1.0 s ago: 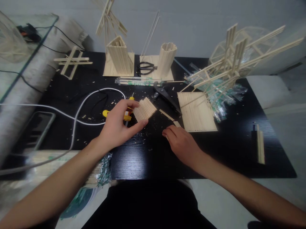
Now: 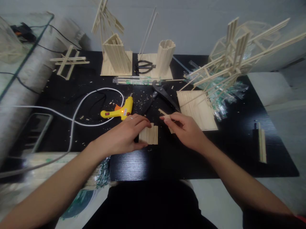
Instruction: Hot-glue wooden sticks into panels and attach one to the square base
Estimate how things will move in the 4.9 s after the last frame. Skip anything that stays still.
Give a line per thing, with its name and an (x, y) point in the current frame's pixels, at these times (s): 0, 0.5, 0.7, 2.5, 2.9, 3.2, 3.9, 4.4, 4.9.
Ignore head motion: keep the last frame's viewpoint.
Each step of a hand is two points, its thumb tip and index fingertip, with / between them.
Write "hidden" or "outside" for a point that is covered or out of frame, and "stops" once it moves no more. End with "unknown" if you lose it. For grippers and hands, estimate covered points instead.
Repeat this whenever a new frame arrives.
narrow wooden stick strip: (169, 124) (168, 125) (166, 123) (166, 120) (165, 121) (165, 122) (165, 126) (163, 134) (162, 135)
yellow hot glue gun: (122, 111) (127, 109) (126, 109) hidden (137, 115) (136, 112) (132, 105) (125, 107) (122, 110)
left hand: (145, 142)/(152, 128) (120, 111)/(123, 104) (116, 115)/(122, 105) unknown
right hand: (164, 119)/(160, 121) (164, 121)/(165, 123) (165, 123)/(163, 120) (168, 121)/(166, 111) (167, 123)/(164, 112) (166, 124)/(163, 113) (167, 127)/(163, 116) (163, 135)/(163, 126) (162, 136)/(162, 127)

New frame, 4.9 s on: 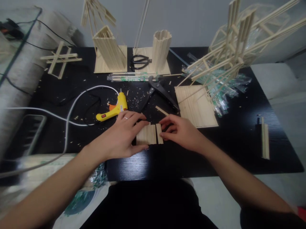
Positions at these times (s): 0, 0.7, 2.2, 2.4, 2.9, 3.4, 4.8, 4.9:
left hand: (147, 143)/(150, 125) (147, 142)/(149, 123) (147, 142)/(153, 130) stops
right hand: (159, 135)/(160, 125) (159, 134)/(160, 125) (162, 141)/(159, 135) stops

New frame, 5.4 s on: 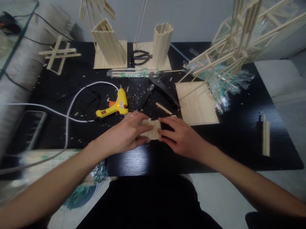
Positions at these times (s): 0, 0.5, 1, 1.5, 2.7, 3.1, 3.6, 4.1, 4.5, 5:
small wooden stick panel: (151, 130) (151, 130) (150, 130) (151, 131) (128, 103) (133, 107) (148, 117) (157, 111) (172, 109) (159, 100)
square wooden base with stick windmill frame: (197, 103) (197, 103) (197, 103) (197, 103) (197, 103) (197, 103) (197, 103) (197, 103) (198, 104) (178, 106)
left hand: (148, 137)/(154, 128) (148, 137)/(153, 128) (147, 139)/(151, 123) (147, 139)/(150, 127) (116, 96)/(136, 102) (124, 105)/(138, 108) (147, 130)/(149, 110) (152, 111)/(149, 109) (166, 110)/(163, 109) (153, 102)/(149, 99)
right hand: (161, 137)/(158, 133) (161, 137)/(158, 133) (160, 139)/(158, 128) (157, 141)/(154, 125) (154, 151)/(145, 143) (161, 121)/(158, 125) (150, 125)/(149, 121) (162, 119)/(161, 114) (205, 116)/(204, 111) (180, 130)/(176, 121)

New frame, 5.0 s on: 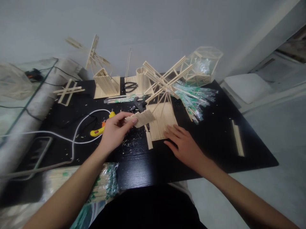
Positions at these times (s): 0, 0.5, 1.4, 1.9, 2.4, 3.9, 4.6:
small wooden stick panel: (143, 118) (151, 128) (157, 127) (157, 127) (162, 121) stops
yellow hot glue gun: (103, 127) (103, 127) (103, 127) (103, 127) (111, 123) (125, 116) (127, 118)
left hand: (138, 120)/(135, 118) (144, 128)/(144, 124) (121, 102)/(122, 101) (86, 71)/(92, 74) (104, 130)/(107, 123) (127, 118)/(127, 128) (129, 120)/(127, 132)
right hand: (167, 141)/(163, 134) (165, 130)/(164, 120) (158, 126)/(158, 123) (159, 125)/(161, 122) (164, 120)/(162, 115) (161, 122)/(163, 117) (163, 119)/(165, 115)

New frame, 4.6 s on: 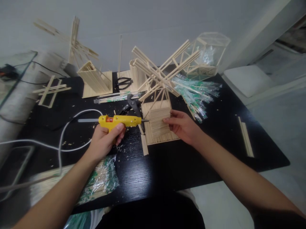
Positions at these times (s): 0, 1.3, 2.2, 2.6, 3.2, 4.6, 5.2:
small wooden stick panel: (160, 122) (162, 118) (165, 116) (167, 118) (166, 119) (164, 120) (164, 121)
yellow hot glue gun: (120, 122) (124, 126) (126, 128) (118, 118) (107, 114) (110, 115) (111, 115)
left hand: (123, 124)/(121, 137) (125, 129)/(124, 141) (128, 131)/(125, 144) (124, 121)/(126, 129) (115, 113)/(120, 123) (118, 115)/(121, 124) (118, 116)/(122, 124)
right hand: (163, 121)/(164, 115) (165, 117)/(164, 114) (168, 115)/(166, 111) (171, 121)/(173, 112) (168, 117)/(168, 116) stops

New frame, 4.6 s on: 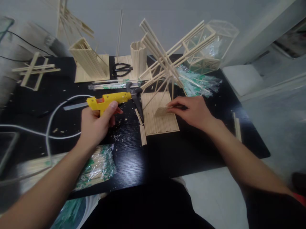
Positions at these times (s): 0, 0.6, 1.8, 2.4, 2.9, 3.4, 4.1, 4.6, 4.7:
yellow hot glue gun: (109, 101) (110, 102) (113, 105) (114, 105) (115, 105) (114, 104) (116, 104) (112, 102) (112, 102)
left hand: (117, 103)/(120, 113) (118, 103)/(121, 113) (121, 107)/(122, 114) (121, 107)/(122, 115) (121, 107)/(122, 115) (122, 107)/(123, 115) (122, 107)/(123, 115) (119, 105)/(120, 113) (118, 105)/(118, 113)
right hand: (167, 109)/(167, 108) (167, 109)/(167, 110) (159, 112)/(160, 111) (159, 112)/(161, 111) (159, 112)/(160, 111) (163, 111)/(161, 109) (163, 111)/(163, 110) (188, 103)/(186, 104) (186, 111)/(185, 113)

